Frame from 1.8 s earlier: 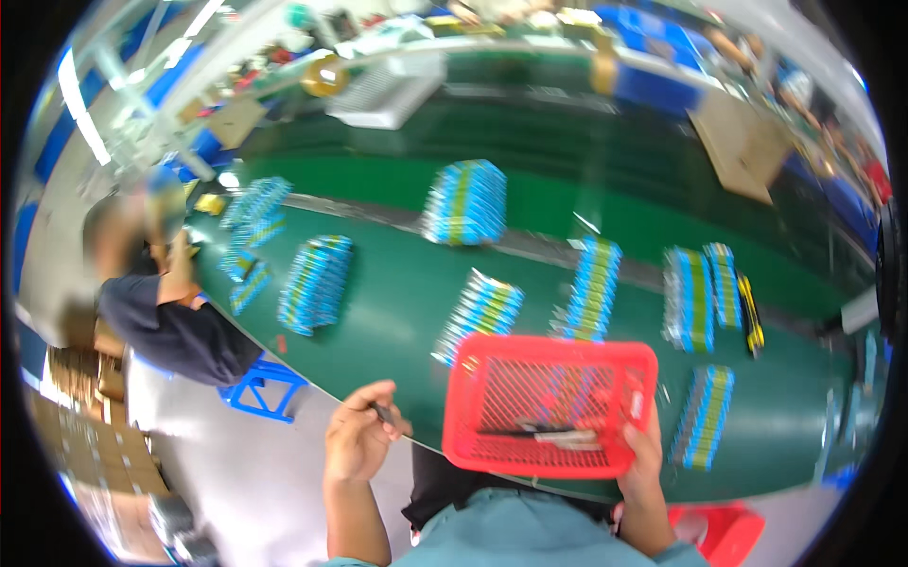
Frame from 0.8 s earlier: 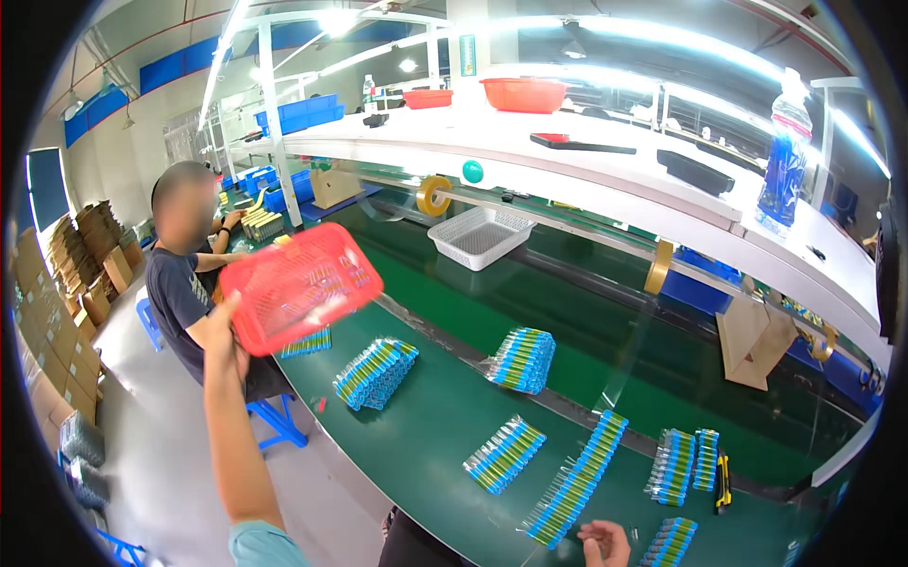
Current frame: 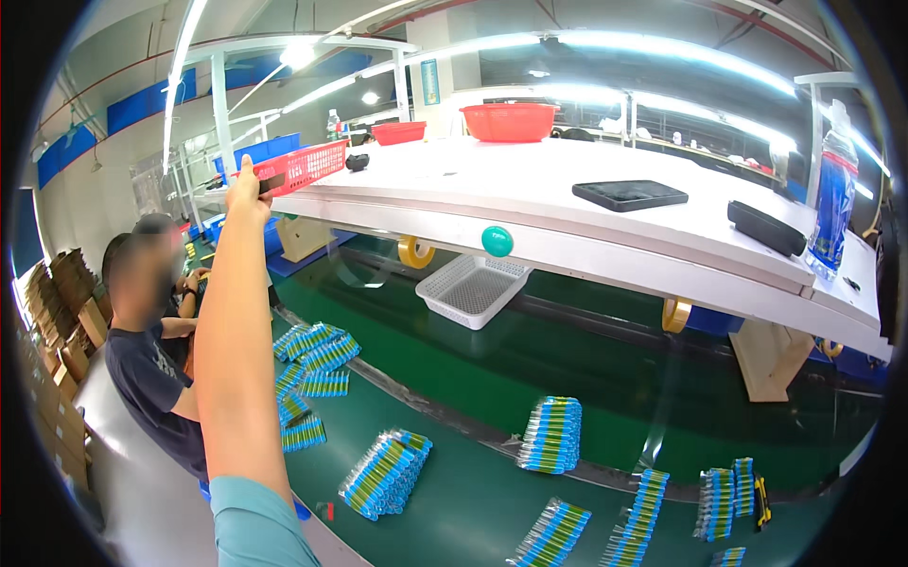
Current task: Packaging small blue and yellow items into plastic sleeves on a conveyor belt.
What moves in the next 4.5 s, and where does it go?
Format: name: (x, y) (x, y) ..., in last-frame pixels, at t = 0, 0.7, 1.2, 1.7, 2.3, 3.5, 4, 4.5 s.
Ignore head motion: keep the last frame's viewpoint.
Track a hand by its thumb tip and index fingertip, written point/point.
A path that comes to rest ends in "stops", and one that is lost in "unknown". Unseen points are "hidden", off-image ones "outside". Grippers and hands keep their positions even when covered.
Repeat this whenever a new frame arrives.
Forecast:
red plastic basket: (295, 169) (335, 164) stops
black-handled blade: hidden hidden (601, 547) outside outside outside outside outside
left hand: (251, 152)/(257, 165) (310, 215)/(310, 210) (594, 532)/(577, 496) unknown
right hand: outside outside outside outside outside outside/(754, 564) outside outside

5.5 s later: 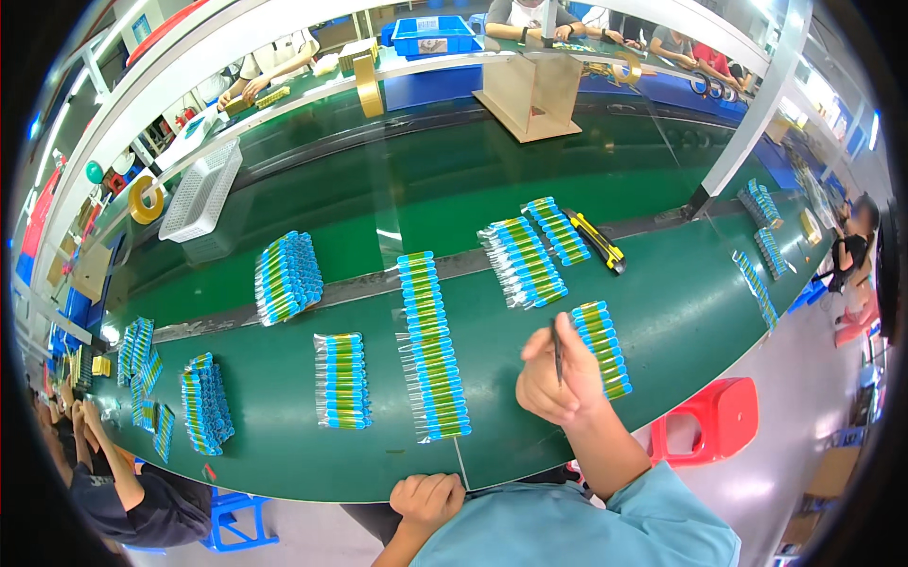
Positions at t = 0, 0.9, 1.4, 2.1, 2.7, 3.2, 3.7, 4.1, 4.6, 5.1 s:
black-handled blade: (556, 350) (503, 324) (486, 364) (544, 355) (509, 354) (496, 356) (469, 367) (493, 356) (499, 291) (525, 289)
strip of blue and yellow sleeved items: (436, 393) (436, 393) (436, 393) (436, 393) (431, 401) (419, 413) (437, 413) (435, 427) (451, 391) (484, 349)
strip of blue and yellow sleeved items: (418, 295) (418, 295) (418, 295) (418, 295) (427, 299) (405, 311) (425, 307) (424, 311) (401, 296) (411, 299)
left hand: (449, 479)/(453, 482) (450, 482)/(454, 485) (453, 483)/(455, 487) (458, 473)/(455, 471) (439, 372)/(403, 330) (413, 381)/(394, 324) (430, 389)/(427, 350) (431, 402)/(430, 345) (432, 383)/(390, 309) (426, 354)/(408, 310)
right hand: (562, 319)/(543, 360) (496, 373)/(494, 327) (511, 393)/(487, 352) (546, 362)/(546, 345) (498, 355)/(504, 346) (500, 363)/(501, 353) (474, 375)/(466, 361) (490, 379)/(472, 363) (535, 312)/(516, 291) (519, 349)/(531, 319)

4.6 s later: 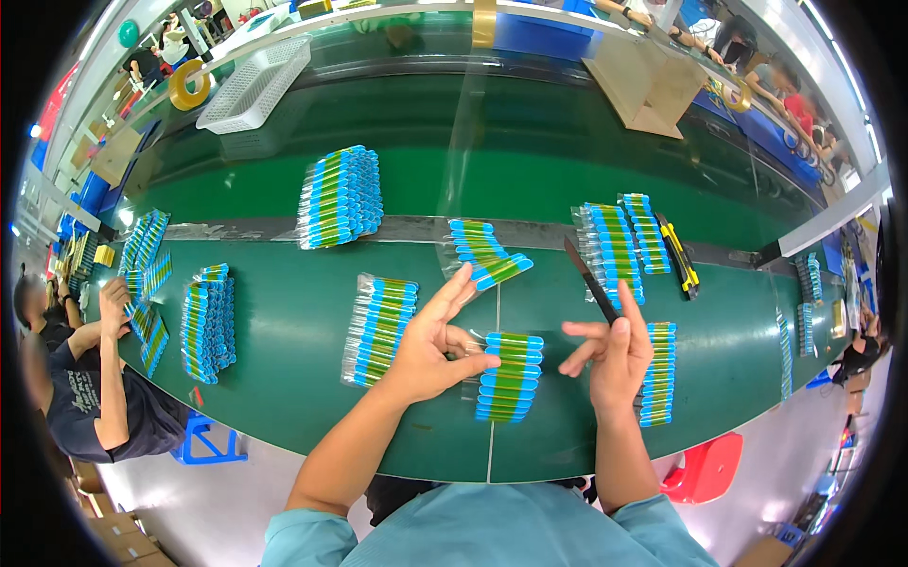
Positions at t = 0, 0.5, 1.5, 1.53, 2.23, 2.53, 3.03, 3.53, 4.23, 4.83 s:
black-handled blade: (592, 282) (635, 295) (680, 264) (681, 274) (646, 241) (560, 208) (546, 216) (544, 215) (523, 212) (549, 179)
strip of blue and yellow sleeved items: (506, 376) (568, 345) (618, 237) stops
strip of blue and yellow sleeved items: (484, 255) (489, 261) (499, 297) (499, 298) (520, 368) (521, 373) (518, 376) (517, 383) (508, 392) (506, 394)
strip of blue and yellow sleeved items: (655, 374) (655, 374) (655, 374) (655, 374) (616, 334) (531, 263) (518, 272) (517, 274) (510, 281) (504, 279)
left hand: (490, 362)/(464, 266) (495, 329)/(480, 270) (494, 350)/(488, 334) (497, 352)/(490, 336) (517, 390)/(526, 357) (518, 394)/(524, 357) (520, 397)/(520, 361) (519, 404)/(515, 361) (514, 414)/(507, 368) (513, 417)/(506, 370)
right hand: (624, 318)/(607, 288) (604, 356)/(632, 331) (677, 309)/(685, 285) (677, 319)/(689, 295) (641, 307)/(655, 279) (555, 241)/(560, 218) (540, 250)/(543, 229) (535, 255)/(553, 229) (529, 236)/(534, 220) (529, 229)/(551, 202)

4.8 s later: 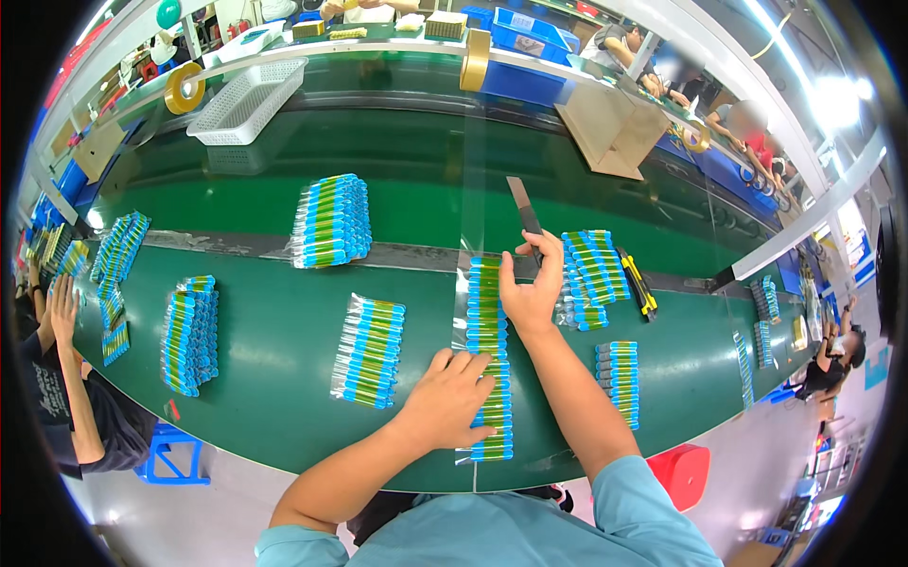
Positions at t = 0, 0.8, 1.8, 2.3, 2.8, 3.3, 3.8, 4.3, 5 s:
black-handled blade: (526, 215) (527, 330) (526, 357) stops
left hand: (493, 430)/(485, 387) (495, 408)/(478, 387) (586, 315)/(595, 285) (575, 299)/(580, 271) (562, 266)/(540, 256) (572, 273)/(556, 262) (582, 271)/(575, 251) (577, 279)/(557, 252) (566, 277)/(572, 274)
right hand: (506, 260)/(528, 236) (527, 364)/(541, 326) (633, 225)/(634, 223) (625, 225)/(622, 223) (585, 255)/(596, 232) (575, 274)/(589, 246) (592, 263)/(589, 255) (581, 268)/(585, 246) (585, 290)/(602, 263)

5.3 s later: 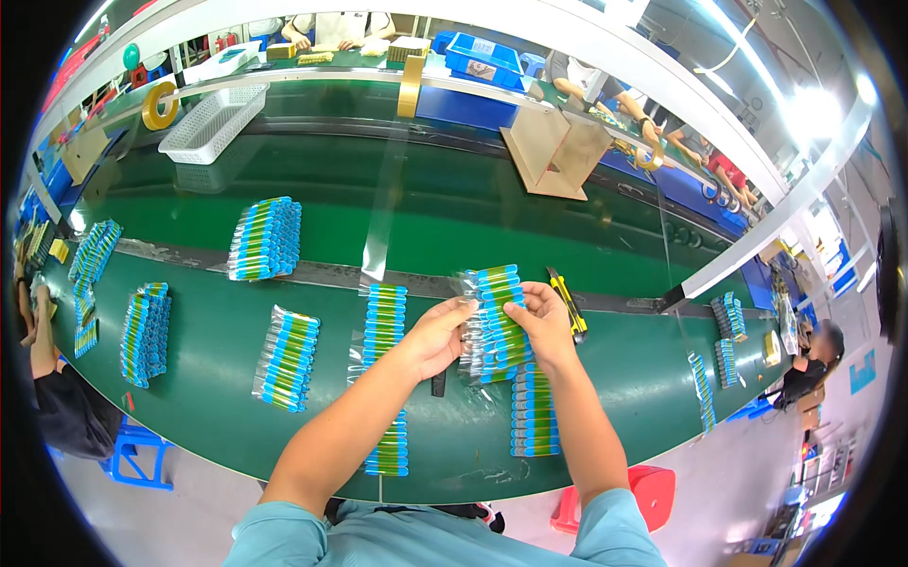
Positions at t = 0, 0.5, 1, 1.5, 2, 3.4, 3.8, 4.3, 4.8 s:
stack of blue and yellow sleeved strips: (494, 325) (488, 358) (486, 368) (486, 359) (475, 361) (478, 365) (487, 378) stops
left hand: (474, 303)/(487, 302) (479, 326)/(492, 329) (470, 332)/(492, 338) (469, 330)/(485, 332) (454, 338)/(472, 333) (463, 328)/(479, 337) (469, 338)/(482, 345) (468, 342)/(481, 350) (465, 336)/(484, 345)
right hand: (510, 305)/(520, 286) (520, 332)/(524, 311) (531, 327)/(528, 318) (529, 347)/(529, 336) (515, 368)/(515, 362) (493, 407)/(494, 398) (508, 363)/(503, 351) (502, 360)/(501, 343) (518, 366)/(519, 347)

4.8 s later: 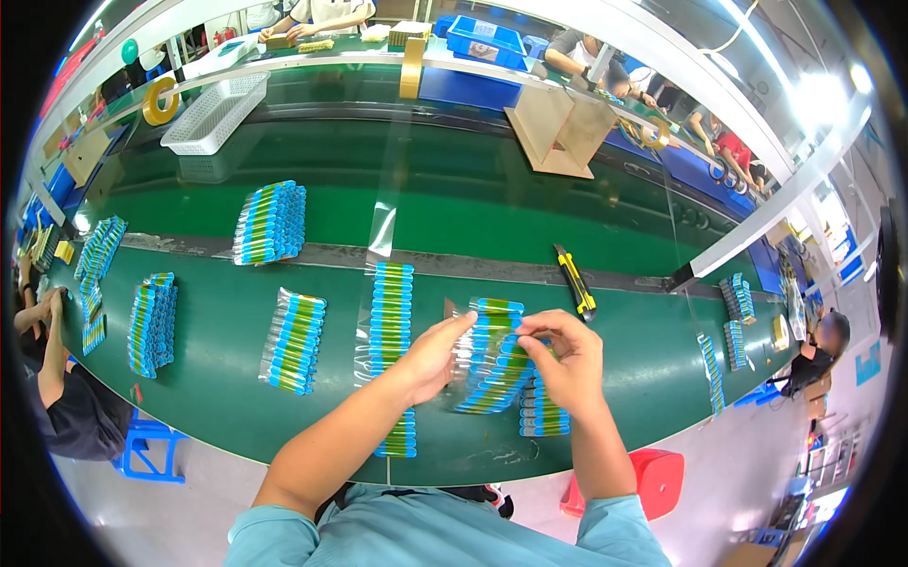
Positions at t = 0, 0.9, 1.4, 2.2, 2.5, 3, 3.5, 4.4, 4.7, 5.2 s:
stack of blue and yellow sleeved strips: (491, 356) (513, 383) (479, 342) (495, 385) (493, 385) (483, 362) (487, 342) (469, 343) (475, 340) (462, 339)
left hand: (471, 312)/(491, 322) (497, 319)/(528, 349) (462, 300)/(479, 305) (500, 374)/(517, 366) (492, 379)/(513, 359) (479, 346)/(491, 330) (437, 317)/(437, 305) (461, 336)/(450, 313) (468, 348)/(457, 316) (456, 336)/(465, 324)
right hand: (525, 343)/(526, 322) (547, 340)/(563, 332) (521, 484)/(523, 475) (492, 382)/(491, 336) (518, 377)/(519, 326) (507, 362)/(503, 352) (517, 324)/(513, 320) (500, 345)/(510, 317) (508, 333)/(513, 306) (448, 381)/(470, 323)

